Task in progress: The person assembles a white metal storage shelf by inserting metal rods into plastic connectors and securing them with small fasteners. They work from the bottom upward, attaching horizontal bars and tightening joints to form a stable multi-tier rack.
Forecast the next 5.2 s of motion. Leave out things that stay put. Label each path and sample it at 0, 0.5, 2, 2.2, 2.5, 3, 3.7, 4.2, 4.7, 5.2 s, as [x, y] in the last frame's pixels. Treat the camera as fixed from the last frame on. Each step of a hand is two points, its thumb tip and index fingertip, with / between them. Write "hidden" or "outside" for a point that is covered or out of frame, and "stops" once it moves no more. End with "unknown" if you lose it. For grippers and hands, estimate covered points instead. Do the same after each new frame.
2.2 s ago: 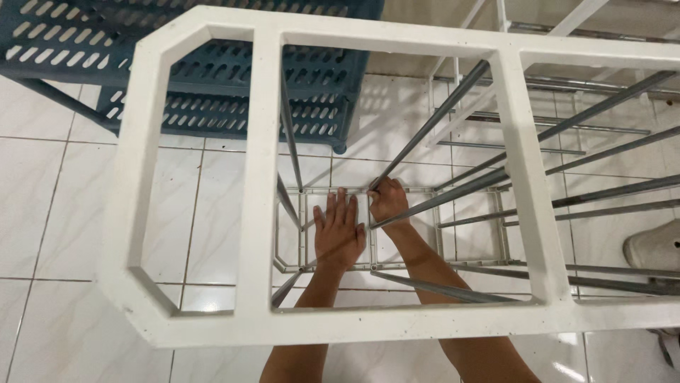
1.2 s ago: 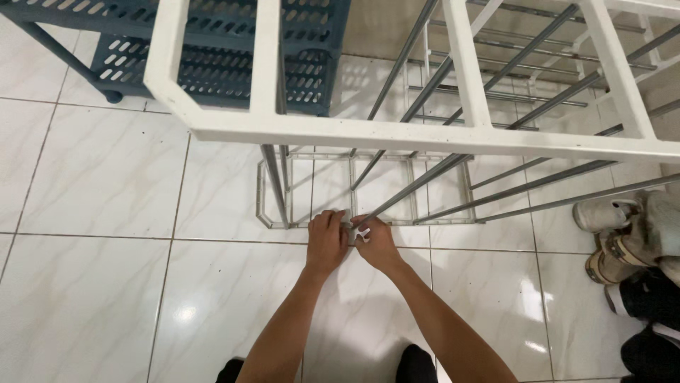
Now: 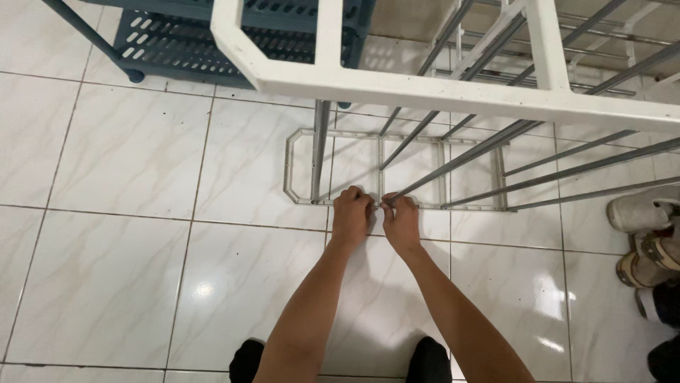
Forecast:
white shoe rack with gray metal rods: [427, 106] [427, 94] [423, 109] [424, 105] [426, 107] [428, 118] [419, 121] [421, 126] [423, 129] [419, 140]
left hand: [369, 208]/[372, 202] [286, 231]/[295, 226] [294, 202]/[300, 198] [300, 199]/[296, 193] [306, 166]/[305, 146] [312, 158]/[315, 152] [307, 128]/[305, 119] [306, 126]/[304, 118] [306, 126]/[304, 120] [307, 128]/[306, 124]
right hand: [385, 206]/[388, 198] [329, 216]/[330, 202] [312, 199]/[309, 195] [313, 202]/[309, 192] [321, 189]/[318, 165] [312, 190]/[317, 167] [309, 158]/[317, 132] [308, 166]/[315, 131] [314, 170]/[314, 133] [307, 173]/[311, 138]

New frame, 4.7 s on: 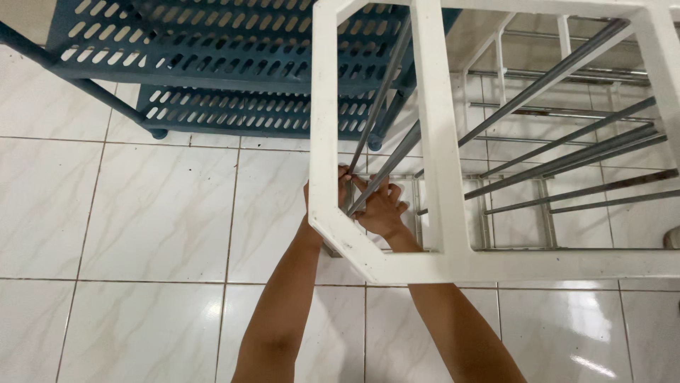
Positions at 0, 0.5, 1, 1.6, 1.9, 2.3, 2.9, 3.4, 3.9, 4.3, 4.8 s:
white shoe rack with gray metal rods: [476, 179] [472, 191] [482, 171] [477, 166] [478, 166] [474, 172] [473, 178] [477, 162] stops
left hand: [348, 177]/[345, 170] [349, 178]/[347, 174] [346, 187]/[337, 168] [351, 215]/[352, 209] [349, 213]/[349, 213] [348, 217]/[345, 217] [353, 223]/[352, 215] [339, 224]/[347, 209] [355, 253]/[357, 248] [355, 250]/[356, 240] [353, 247]/[354, 237]
right hand: [355, 221]/[354, 181] [348, 225]/[352, 186] [354, 217]/[359, 196] [353, 223]/[357, 214] [352, 222]/[358, 220] [356, 226]/[360, 213] [357, 227]/[362, 218] [366, 249]/[359, 239] stops

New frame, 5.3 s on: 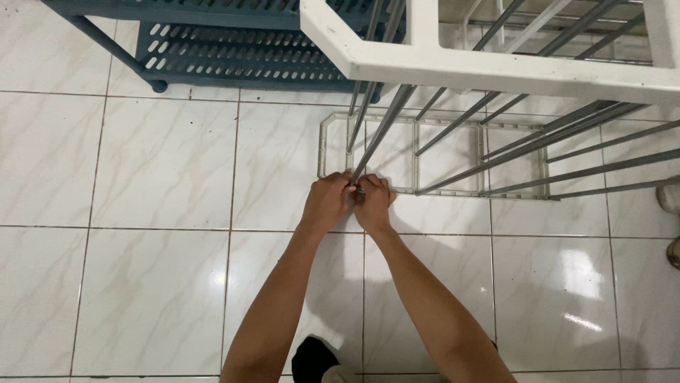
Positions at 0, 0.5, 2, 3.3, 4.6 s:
left hand: [350, 186]/[352, 177] [349, 185]/[352, 178] [386, 212]/[383, 202] [399, 195]/[402, 192] [402, 196]/[404, 191]
right hand: [359, 195]/[355, 186] [360, 195]/[356, 186] [429, 204]/[434, 191] [427, 193]/[426, 188] [424, 194]/[423, 188]

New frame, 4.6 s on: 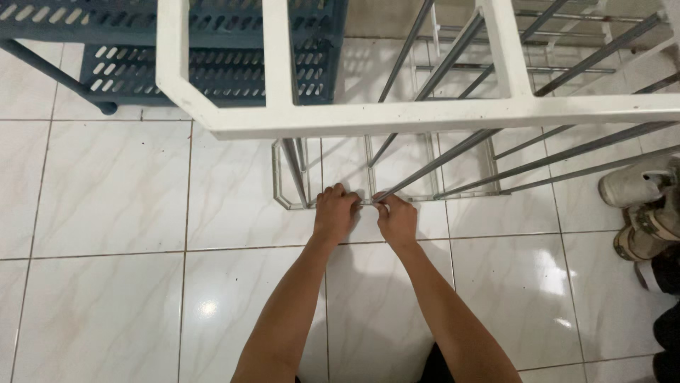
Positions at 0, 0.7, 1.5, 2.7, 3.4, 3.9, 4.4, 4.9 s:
white shoe rack with gray metal rods: [406, 110] [408, 114] [402, 108] [383, 105] [372, 112] [372, 111] [370, 113] [371, 121]
left hand: [357, 206]/[358, 201] [356, 206]/[358, 201] [356, 206]/[354, 203] [361, 218]/[362, 212] [388, 219]/[393, 201] [387, 220]/[392, 201] stops
right hand: [377, 202]/[375, 197] [377, 200]/[376, 198] [373, 203]/[372, 200] [415, 212]/[423, 200] [411, 202]/[411, 198] stops

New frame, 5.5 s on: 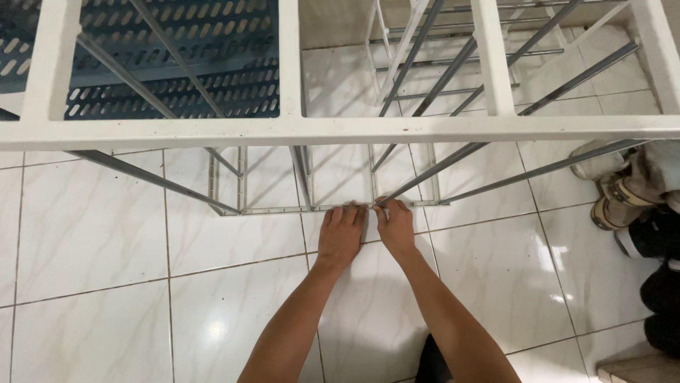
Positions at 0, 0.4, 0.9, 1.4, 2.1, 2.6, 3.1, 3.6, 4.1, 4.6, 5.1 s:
white shoe rack with gray metal rods: [329, 122] [331, 127] [333, 122] [334, 126] [340, 112] [341, 115] [334, 124] [349, 129] [357, 146] [359, 139] [351, 115]
left hand: [354, 230]/[361, 206] [354, 230]/[360, 206] [352, 229]/[363, 206] [350, 232]/[362, 208] [341, 234]/[344, 219] [316, 206]/[317, 192] [305, 209]/[304, 203] [288, 207]/[288, 204] [331, 220]/[319, 216] [334, 210]/[322, 209] [322, 198]/[312, 196]
right hand: [377, 208]/[378, 203] [380, 208]/[379, 207] [379, 208]/[379, 204] [382, 208]/[379, 206] [384, 207]/[393, 199] [325, 202]/[311, 201] [320, 188]/[326, 178] [358, 191]/[385, 178] [427, 180]/[451, 176] [415, 182]/[429, 178] [400, 177]/[413, 171]

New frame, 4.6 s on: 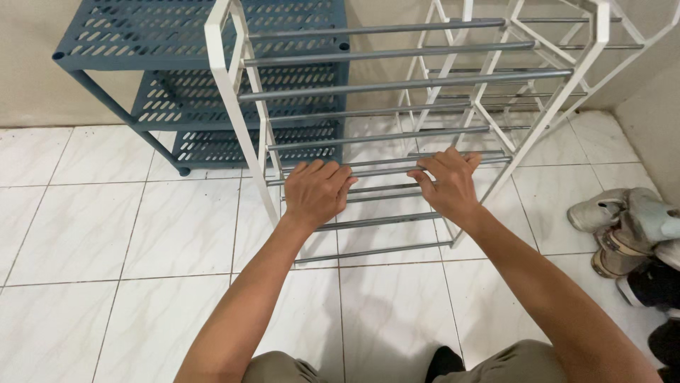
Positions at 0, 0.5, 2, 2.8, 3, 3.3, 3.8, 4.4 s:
left hand: [354, 175]/[347, 175] [348, 173]/[342, 171] [449, 171]/[436, 171] [450, 168]/[434, 168] [445, 172]/[442, 165] [418, 201]/[418, 192] [408, 203]/[403, 205] [412, 201]/[403, 201]
right hand: [410, 171]/[419, 168] [401, 171]/[410, 167] [490, 165]/[500, 167] [487, 172]/[496, 168] [482, 181]/[491, 172] [461, 202]/[467, 195] [460, 202]/[467, 202] [458, 200]/[464, 201]

